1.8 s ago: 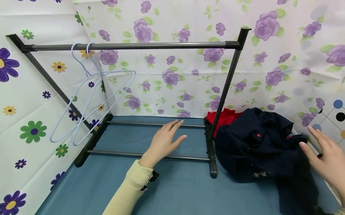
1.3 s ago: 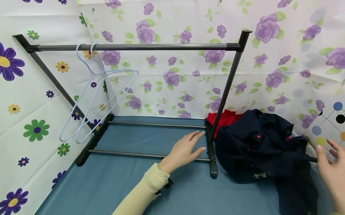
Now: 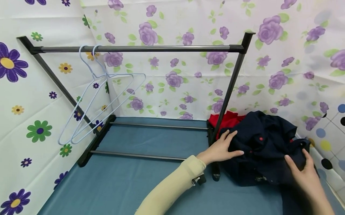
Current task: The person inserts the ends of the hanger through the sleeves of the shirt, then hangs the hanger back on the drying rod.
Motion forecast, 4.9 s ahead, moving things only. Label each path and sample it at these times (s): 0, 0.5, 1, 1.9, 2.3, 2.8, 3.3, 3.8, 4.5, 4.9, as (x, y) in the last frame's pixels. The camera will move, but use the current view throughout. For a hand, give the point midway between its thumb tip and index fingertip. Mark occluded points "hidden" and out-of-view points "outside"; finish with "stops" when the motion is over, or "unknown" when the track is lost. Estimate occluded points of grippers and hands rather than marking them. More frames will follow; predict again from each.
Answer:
navy blue button-up shirt: (264, 150) (265, 151) (265, 151) (260, 154) (260, 155) (253, 161) (244, 171) (220, 180) (189, 154) (190, 166)
left hand: (236, 140) (246, 148) (248, 153) (250, 152) (253, 149) (250, 140) (239, 137) (215, 134) (187, 135) (193, 141)
right hand: (293, 151) (279, 151) (276, 152) (267, 152) (267, 149) (266, 145) (251, 145) (227, 142) (204, 139) (205, 141)

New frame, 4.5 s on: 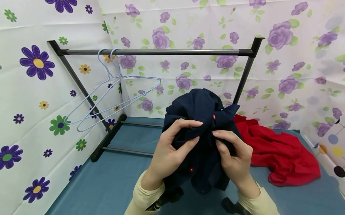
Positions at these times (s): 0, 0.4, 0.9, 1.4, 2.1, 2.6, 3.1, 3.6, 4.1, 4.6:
navy blue button-up shirt: (204, 137) (203, 151) (208, 160) (205, 163) (205, 166) (205, 165) (205, 166) (205, 166) (208, 169) (208, 169)
left hand: (198, 131) (202, 138) (199, 146) (201, 160) (190, 161) (173, 162) (169, 153) (188, 138) (202, 153) (202, 162)
right hand: (213, 136) (214, 139) (215, 145) (210, 154) (215, 160) (230, 164) (236, 164) (242, 170) (238, 178) (235, 184)

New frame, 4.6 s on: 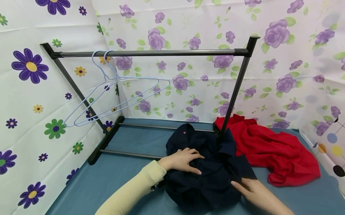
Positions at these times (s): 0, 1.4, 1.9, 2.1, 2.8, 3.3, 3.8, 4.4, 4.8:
navy blue button-up shirt: (206, 170) (209, 170) (217, 169) (220, 166) (222, 154) (214, 151) (202, 169) (200, 171) (199, 172)
left hand: (200, 163) (200, 156) (204, 147) (204, 143) (195, 133) (185, 135) (181, 156) (173, 154) (176, 131)
right hand: (233, 185) (244, 173) (252, 151) (254, 136) (261, 103) (237, 98) (203, 128) (203, 126) (227, 123)

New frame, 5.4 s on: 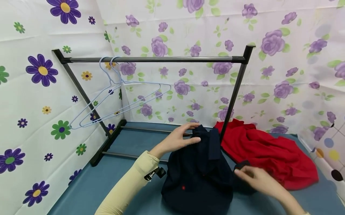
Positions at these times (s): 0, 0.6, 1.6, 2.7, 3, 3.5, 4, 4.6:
navy blue button-up shirt: (199, 172) (198, 179) (194, 177) (198, 136) (194, 126) (197, 152) (197, 175) (197, 178)
left hand: (197, 130) (194, 157) (171, 152) (152, 109) (142, 83) (155, 118) (160, 158) (161, 173)
right hand: (233, 171) (223, 191) (220, 172) (255, 102) (259, 81) (244, 110) (230, 154) (229, 177)

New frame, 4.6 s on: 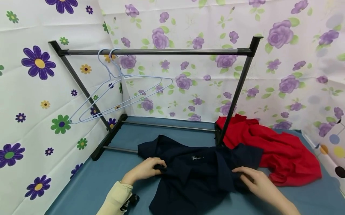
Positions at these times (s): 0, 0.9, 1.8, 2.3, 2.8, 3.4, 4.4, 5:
navy blue button-up shirt: (199, 173) (200, 174) (200, 175) (200, 175) (197, 176) (198, 169) (193, 170) (197, 168)
left hand: (163, 168) (165, 161) (189, 166) (182, 169) (172, 174) (174, 137) (184, 120) (178, 122)
right hand: (232, 172) (237, 165) (212, 167) (214, 167) (216, 164) (222, 143) (201, 152) (222, 141)

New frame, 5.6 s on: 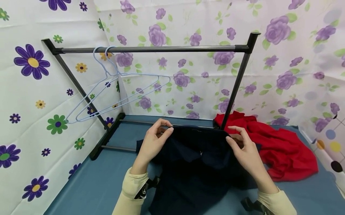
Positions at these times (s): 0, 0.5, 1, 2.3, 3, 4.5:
navy blue button-up shirt: (196, 167) (197, 166) (199, 166) (202, 145) (202, 157) (201, 162)
left hand: (171, 127) (172, 127) (170, 128) (173, 94) (180, 113) (180, 122)
right hand: (224, 131) (226, 130) (229, 125) (236, 96) (226, 123) (220, 119)

